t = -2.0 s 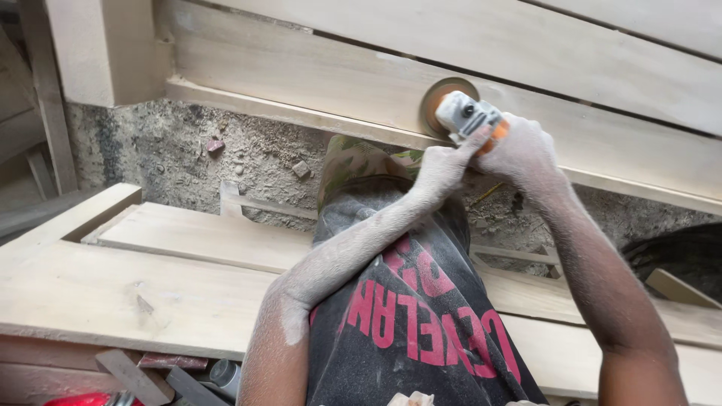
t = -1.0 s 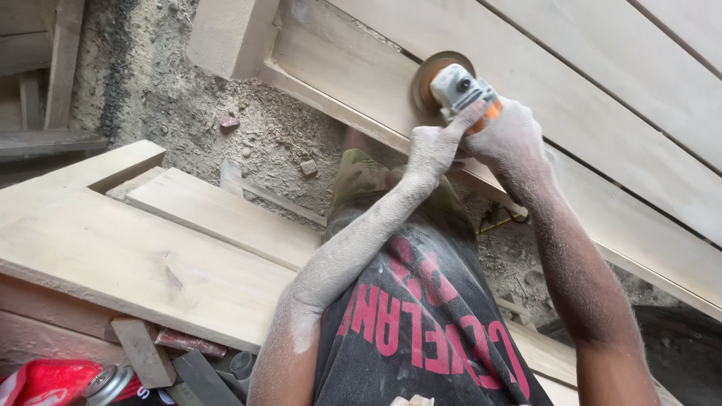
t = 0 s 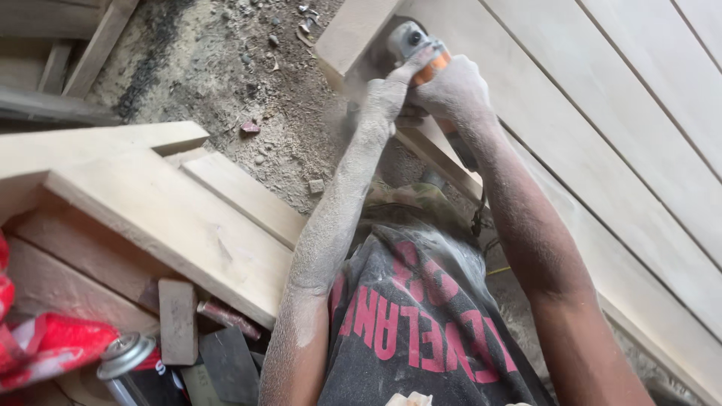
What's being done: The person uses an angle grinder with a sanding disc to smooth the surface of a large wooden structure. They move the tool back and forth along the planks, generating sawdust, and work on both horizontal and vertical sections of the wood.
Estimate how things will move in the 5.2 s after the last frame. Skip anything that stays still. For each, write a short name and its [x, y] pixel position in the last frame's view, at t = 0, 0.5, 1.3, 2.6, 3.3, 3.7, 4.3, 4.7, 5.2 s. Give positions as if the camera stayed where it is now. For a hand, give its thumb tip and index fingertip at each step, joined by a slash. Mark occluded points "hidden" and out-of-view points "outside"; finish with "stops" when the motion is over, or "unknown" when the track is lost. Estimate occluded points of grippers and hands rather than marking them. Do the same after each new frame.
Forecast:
orange and gray angle grinder: [420, 54] [474, 62] [427, 42] [475, 87] [472, 83] [510, 113] [521, 125] [497, 102] [519, 117]
left hand: [426, 57]/[418, 85] [479, 63]/[465, 98] [431, 52]/[425, 86] [486, 108]/[466, 147] [479, 98]/[463, 122] [515, 128]/[496, 150] [525, 144]/[507, 162] [499, 119]/[475, 149] [520, 137]/[495, 160]
right hand: [407, 89]/[434, 86] [459, 95]/[484, 99] [413, 76]/[445, 79] [461, 113]/[472, 120] [459, 106]/[474, 116] [494, 132]/[507, 136] [504, 141]/[515, 145] [483, 120]/[495, 132] [496, 140]/[509, 148]

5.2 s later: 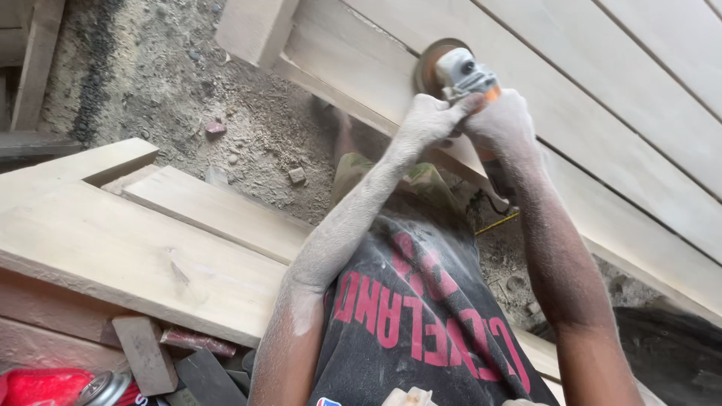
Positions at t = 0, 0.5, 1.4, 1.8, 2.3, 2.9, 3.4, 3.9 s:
orange and gray angle grinder: [472, 81] [503, 111] [456, 56] [442, 55] [538, 129] [481, 122] [409, 95] [370, 79]
left hand: [476, 103]/[457, 131] [510, 127]/[484, 150] [459, 78]/[446, 108] [450, 77]/[439, 111] [547, 150]/[520, 160] [485, 133]/[458, 169] [410, 112]/[400, 150] [368, 88]/[374, 123]
right hand: [451, 110]/[467, 116] [485, 132]/[500, 140] [444, 85]/[459, 94] [425, 92]/[449, 96] [521, 152]/[531, 153] [458, 143]/[481, 144] [399, 116]/[417, 99] [361, 111]/[387, 91]

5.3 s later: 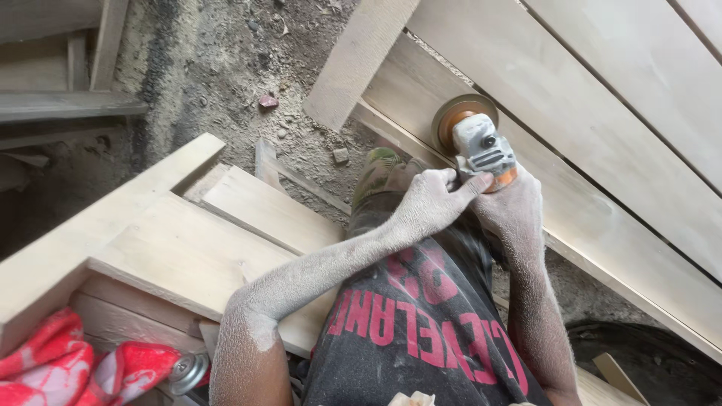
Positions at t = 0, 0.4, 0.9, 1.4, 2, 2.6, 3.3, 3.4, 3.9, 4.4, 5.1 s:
orange and gray angle grinder: [489, 156] [432, 118] [422, 109] [429, 115] [541, 188] [528, 187] [613, 266] [625, 276] [619, 260] [568, 227] [506, 181]
left hand: [485, 181]/[462, 195] [440, 148]/[421, 166] [432, 132]/[417, 159] [439, 143]/[414, 167] [555, 217]/[523, 227] [530, 217]/[507, 220] [630, 300]/[596, 296] [644, 310]/[608, 303] [636, 296]/[598, 285] [597, 259]/[565, 264] [526, 209]/[508, 216]
right hand: [460, 175]/[475, 166] [421, 145]/[442, 123] [412, 135]/[438, 120] [417, 142]/[438, 120] [527, 216]/[546, 201] [521, 215]/[536, 199] [598, 289]/[617, 275] [608, 297]/[625, 283] [595, 274]/[613, 260] [558, 247]/[577, 224] [493, 209]/[523, 189]

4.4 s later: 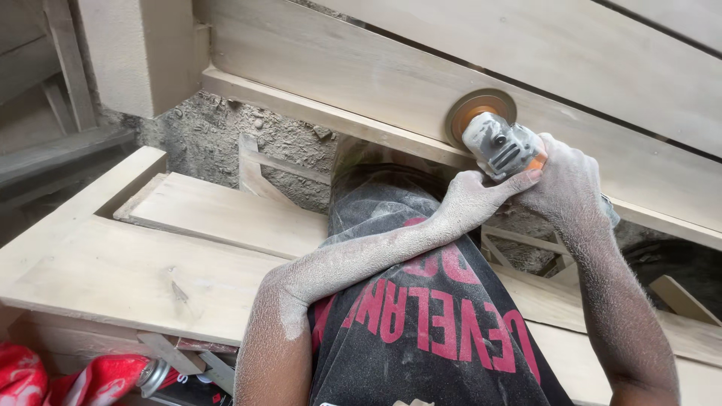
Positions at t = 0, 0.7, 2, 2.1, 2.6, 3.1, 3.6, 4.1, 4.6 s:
orange and gray angle grinder: [508, 151] [405, 117] [508, 148] [526, 157] [558, 196] [469, 198] [558, 227] [461, 189] [357, 146]
left hand: [533, 182]/[512, 195] [423, 145]/[425, 156] [533, 177]/[514, 188] [554, 186]/[531, 196] [558, 234]/[536, 225] [472, 227]/[457, 224] [560, 260]/[511, 261] [464, 225]/[432, 233] [358, 181]/[348, 193]
right hand: [504, 177]/[524, 143] [399, 153]/[430, 120] [501, 180]/[530, 154] [524, 186]/[549, 164] [539, 217]/[565, 200] [459, 228]/[484, 216] [531, 248]/[544, 236] [447, 219]/[466, 200] [337, 176]/[372, 143]

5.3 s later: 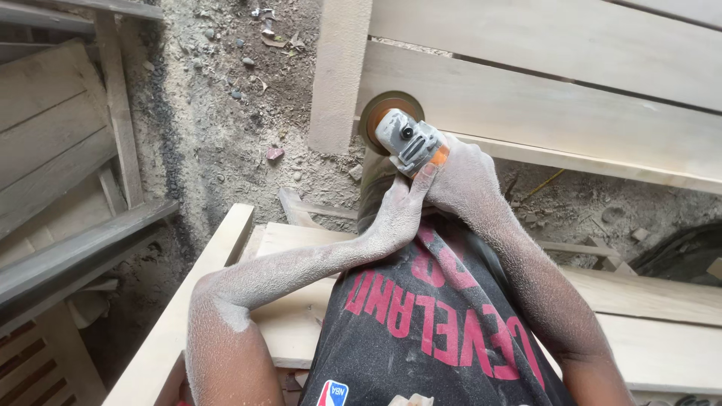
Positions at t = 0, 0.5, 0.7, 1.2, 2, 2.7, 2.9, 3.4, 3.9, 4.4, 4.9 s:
orange and gray angle grinder: [414, 145] [404, 156] [412, 151] [507, 149] [451, 156] [383, 177] [380, 176] [370, 172] [374, 173] [381, 175] [448, 188]
left hand: [429, 169]/[417, 166] [418, 180]/[410, 171] [430, 175]/[416, 170] [485, 205]/[482, 180] [447, 253]/[464, 220] [361, 266]/[386, 243] [357, 263]/[381, 241] [348, 263]/[371, 244] [347, 257]/[369, 238] [355, 261]/[375, 243] [413, 273]/[421, 256]
right hand: [398, 169]/[422, 139] [393, 180]/[409, 140] [399, 175]/[417, 133] [480, 181]/[502, 161] [425, 178]/[453, 163] [356, 193]/[388, 186] [352, 193]/[386, 188] [347, 192]/[384, 185] [349, 192]/[386, 184] [357, 192]/[395, 186] [419, 204]/[443, 204]

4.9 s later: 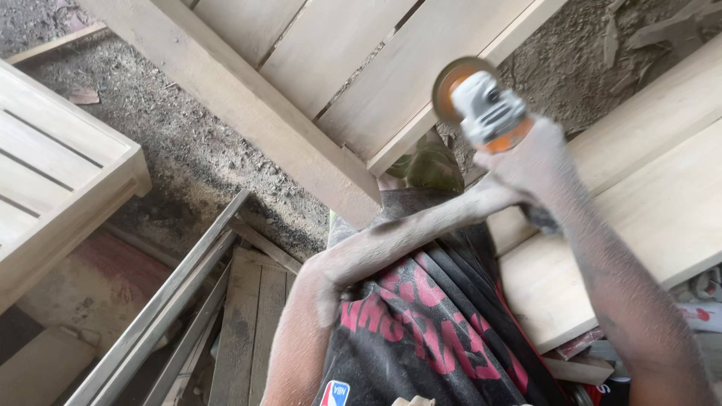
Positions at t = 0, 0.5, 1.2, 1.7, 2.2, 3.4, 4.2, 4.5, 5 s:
orange and gray angle grinder: [494, 115] [512, 89] [571, 30] outside outside outside outside outside outside
left hand: [541, 209]/[539, 182] [561, 171]/[557, 161] [603, 44]/[579, 72] outside outside outside outside outside outside
right hand: [478, 161]/[502, 133] [496, 135]/[529, 109] [569, 74]/[584, 55] outside outside outside outside outside outside

